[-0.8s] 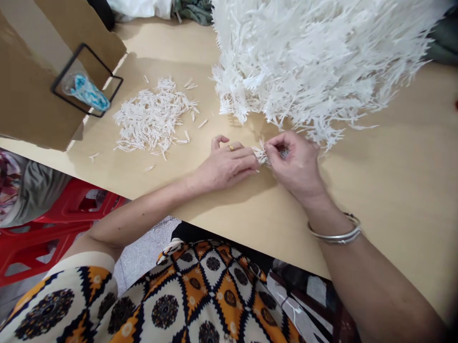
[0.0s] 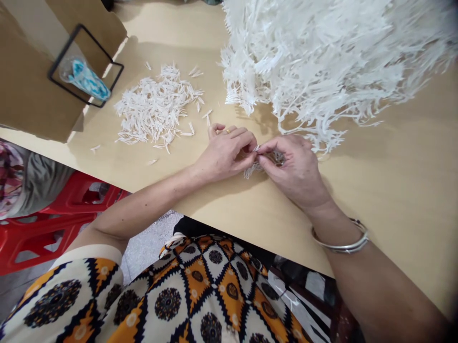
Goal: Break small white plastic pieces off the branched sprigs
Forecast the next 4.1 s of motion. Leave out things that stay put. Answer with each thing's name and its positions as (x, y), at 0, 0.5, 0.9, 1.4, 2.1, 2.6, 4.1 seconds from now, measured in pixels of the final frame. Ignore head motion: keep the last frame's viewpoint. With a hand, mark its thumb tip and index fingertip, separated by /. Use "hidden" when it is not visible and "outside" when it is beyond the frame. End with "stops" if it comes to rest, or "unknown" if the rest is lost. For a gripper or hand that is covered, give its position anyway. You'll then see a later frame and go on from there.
white branched plastic sprig: (260, 160) (269, 156) (265, 157) (264, 160) (262, 160) (267, 155) (266, 161)
left hand: (252, 152)/(248, 153) (256, 164)/(254, 168) (228, 116)/(223, 102) (264, 155)/(252, 157) (255, 153)/(251, 161) (266, 142)/(250, 146) (269, 155)/(248, 164)
right hand: (260, 157)/(257, 155) (270, 153)/(270, 151) (266, 154)/(268, 147) (265, 157)/(260, 156) (262, 158)/(260, 162) (266, 150)/(263, 150) (264, 153)/(266, 151)

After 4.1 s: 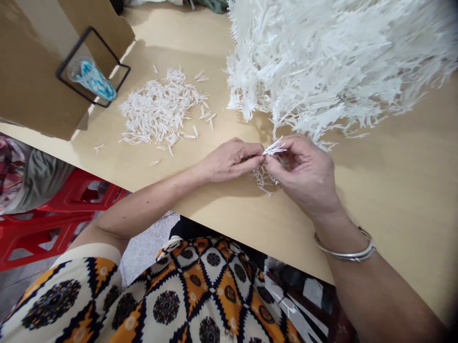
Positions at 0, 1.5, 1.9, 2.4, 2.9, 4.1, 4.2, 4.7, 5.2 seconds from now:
white branched plastic sprig: (268, 166) (261, 174) (259, 172) (260, 173) (264, 168) (268, 166) (271, 167) (269, 165) (261, 157)
left hand: (272, 160)/(250, 168) (259, 162)/(244, 168) (264, 156)/(243, 164) (262, 160)/(244, 168) (265, 154)/(241, 161) (267, 150)/(257, 154) (267, 151)/(261, 150) (262, 159)/(257, 140) (262, 151)/(244, 136)
right hand: (266, 158)/(268, 156) (266, 163)/(261, 161) (261, 159)/(264, 151) (262, 164)/(261, 157) (286, 153)/(289, 148) (288, 181)/(288, 189) (293, 183)/(292, 187) (240, 115)/(229, 102) (254, 144)/(260, 137)

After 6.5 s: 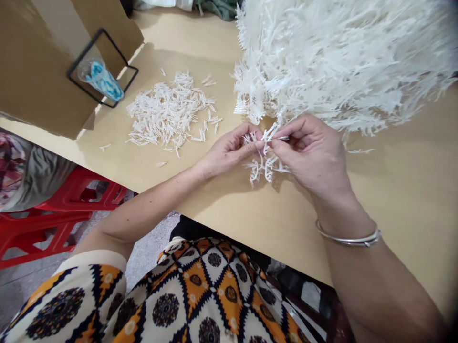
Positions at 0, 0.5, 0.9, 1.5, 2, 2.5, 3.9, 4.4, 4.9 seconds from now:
white branched plastic sprig: (265, 157) (260, 157) (263, 156) (269, 159) (269, 159) (273, 157) (269, 151) (274, 152) (275, 154)
left hand: (271, 143)/(260, 143) (274, 142)/(258, 146) (272, 141)/(257, 145) (277, 151)/(258, 151) (279, 161)/(260, 160) (278, 149)/(260, 155) (269, 153)/(258, 152) (265, 141)/(257, 143) (270, 140)/(253, 148)
right hand: (268, 143)/(276, 140) (266, 142)/(280, 139) (277, 138)/(285, 128) (266, 148)/(273, 146) (268, 140)/(272, 136) (284, 113)/(279, 103) (268, 121)/(274, 127) (265, 120)/(259, 114) (258, 137)/(261, 134)

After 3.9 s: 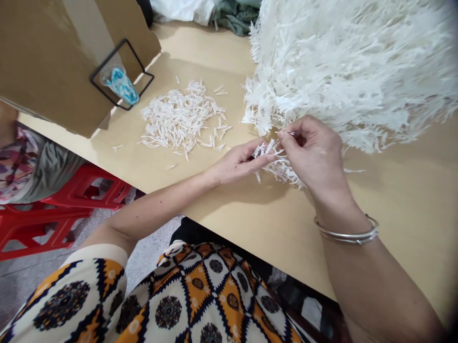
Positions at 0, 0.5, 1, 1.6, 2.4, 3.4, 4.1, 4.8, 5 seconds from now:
left hand: (278, 162)/(267, 161) (275, 151)/(266, 153) (281, 151)/(262, 156) (285, 152)/(260, 158) (282, 147)/(262, 155) (280, 145)/(264, 154) (277, 154)/(262, 159) (276, 146)/(261, 154) (280, 152)/(263, 159)
right hand: (277, 132)/(283, 138) (276, 131)/(270, 125) (268, 146)/(270, 144) (273, 147)/(276, 146) (276, 138)/(278, 139) (274, 136)/(271, 136) (272, 144)/(275, 146) (266, 148)/(268, 149) (271, 143)/(269, 143)

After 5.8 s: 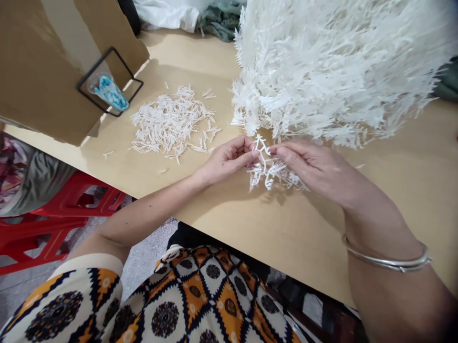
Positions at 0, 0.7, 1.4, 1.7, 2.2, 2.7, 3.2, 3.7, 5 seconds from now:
white branched plastic sprig: (270, 167) (270, 165) (278, 162) (281, 164) (274, 165) (275, 166) (281, 158) (284, 158) (290, 158)
left hand: (264, 153)/(253, 156) (268, 157)/(256, 159) (273, 171)/(259, 169) (272, 173)/(258, 173) (269, 171)/(254, 171) (274, 179)/(262, 173) (275, 181)/(259, 186) (245, 142)/(234, 133) (272, 179)/(256, 181)
right hand: (273, 152)/(266, 160) (263, 179)/(268, 171) (278, 171)/(283, 174) (279, 170)/(283, 172) (265, 175)/(269, 175) (267, 173)/(271, 175) (278, 167)/(283, 169) (274, 166)/(279, 165) (278, 158)/(289, 162)

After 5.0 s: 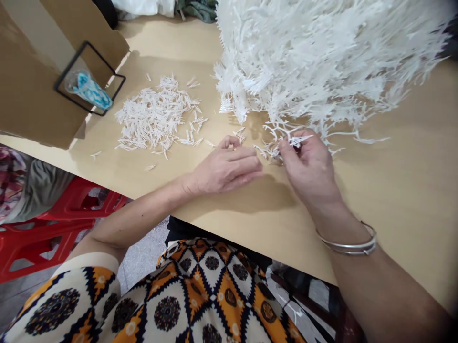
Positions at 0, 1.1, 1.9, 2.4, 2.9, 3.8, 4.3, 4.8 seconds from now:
white branched plastic sprig: (282, 143) (265, 146) (262, 147) (265, 145) (267, 145) (271, 146) (284, 141) (276, 143)
left hand: (260, 166)/(247, 170) (262, 157)/(250, 157) (251, 165)/(242, 162) (266, 163)/(253, 158) (263, 171)/(257, 168) (267, 166)/(256, 166) (236, 125)/(228, 129) (264, 162)/(263, 148)
right hand: (269, 144)/(282, 148) (258, 156)/(265, 155) (253, 154)/(259, 155) (261, 149)/(265, 150) unknown

